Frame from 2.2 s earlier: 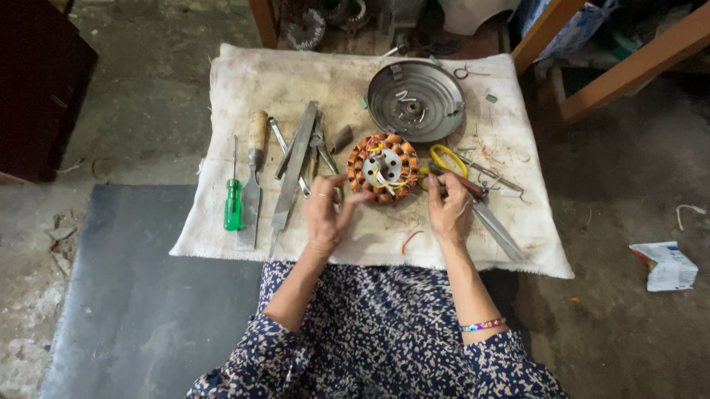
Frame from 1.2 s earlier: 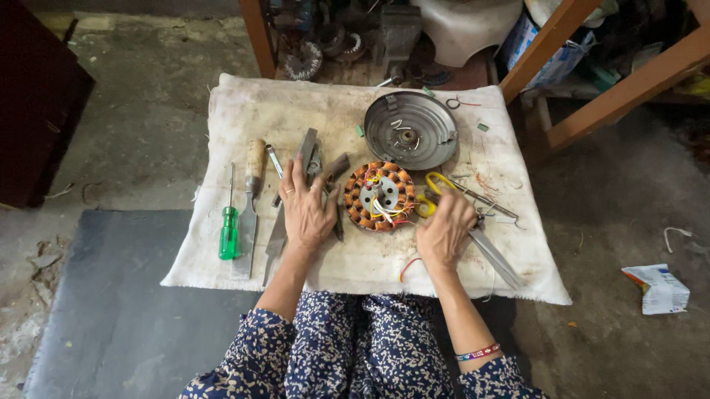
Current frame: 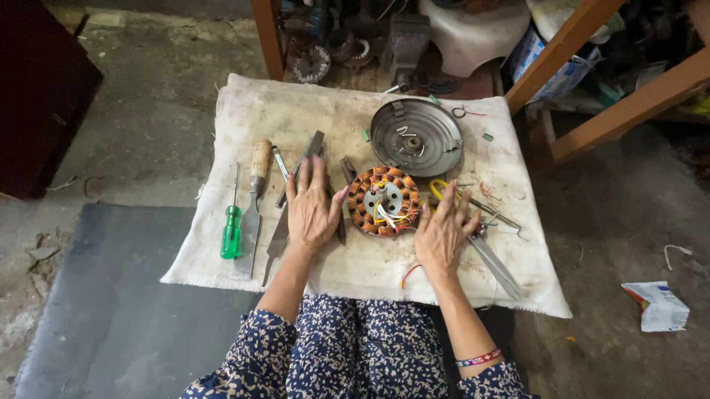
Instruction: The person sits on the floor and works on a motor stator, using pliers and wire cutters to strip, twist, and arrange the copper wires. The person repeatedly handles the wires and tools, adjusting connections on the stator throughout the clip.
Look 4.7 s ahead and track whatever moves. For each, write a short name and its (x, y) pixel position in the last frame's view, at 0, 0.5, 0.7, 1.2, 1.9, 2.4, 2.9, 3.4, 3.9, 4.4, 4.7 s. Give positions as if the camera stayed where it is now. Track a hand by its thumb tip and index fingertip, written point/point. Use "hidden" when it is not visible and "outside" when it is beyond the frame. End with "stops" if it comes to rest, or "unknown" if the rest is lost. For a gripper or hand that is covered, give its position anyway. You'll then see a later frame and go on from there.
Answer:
red and yellow stator wires: (378, 185) (378, 185) (378, 185) (378, 185) (375, 172) (379, 159) (379, 168) (380, 154) (383, 149) (377, 152) (374, 154)
left hand: (347, 188)/(318, 156) (341, 188)/(323, 155) (339, 187)/(333, 166) (338, 191)/(331, 180) stops
right hand: (426, 204)/(456, 182) (424, 207)/(437, 182) (428, 204)/(450, 181) (394, 197)/(425, 165) (372, 161)/(370, 162) (377, 137)/(381, 158) (353, 190)/(370, 156) (362, 162)/(362, 163) (368, 157)/(364, 145) (372, 154)/(360, 155) (368, 158)/(356, 154)

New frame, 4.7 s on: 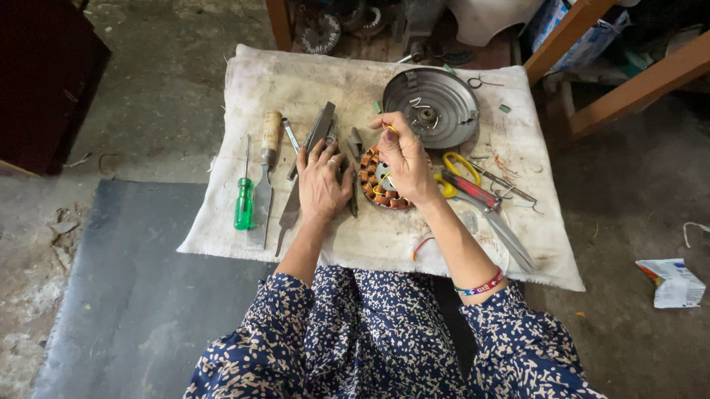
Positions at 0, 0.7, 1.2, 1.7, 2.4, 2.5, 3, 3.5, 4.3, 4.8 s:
red-handled cutter: (472, 190) (473, 186) (474, 184) (489, 152) (483, 157) stops
small clear plastic piece: (469, 222) (469, 222) (469, 222) (469, 222) (469, 222) (469, 222) (469, 222) (469, 223) (463, 173) (349, 122)
right hand: (384, 130)/(372, 128) (443, 138)/(455, 117) (471, 192)/(473, 186) (490, 161)/(496, 154) (472, 199)/(480, 187) (473, 198)/(481, 185) (482, 205)/(487, 187) (467, 229)/(485, 227) (462, 183)/(478, 172) (370, 111)/(381, 92)

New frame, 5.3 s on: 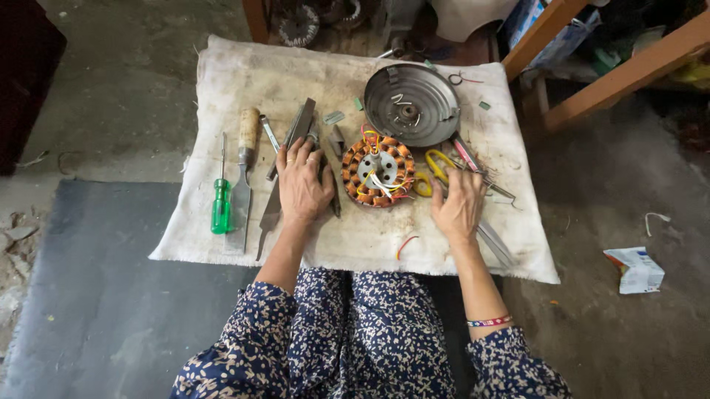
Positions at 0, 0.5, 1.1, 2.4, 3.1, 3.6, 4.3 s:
right hand: (432, 181)/(445, 169) (428, 185)/(451, 169) (427, 184)/(446, 168) (428, 185)/(451, 173) (429, 185)/(448, 169) (427, 184)/(444, 171) (447, 200)/(465, 185)

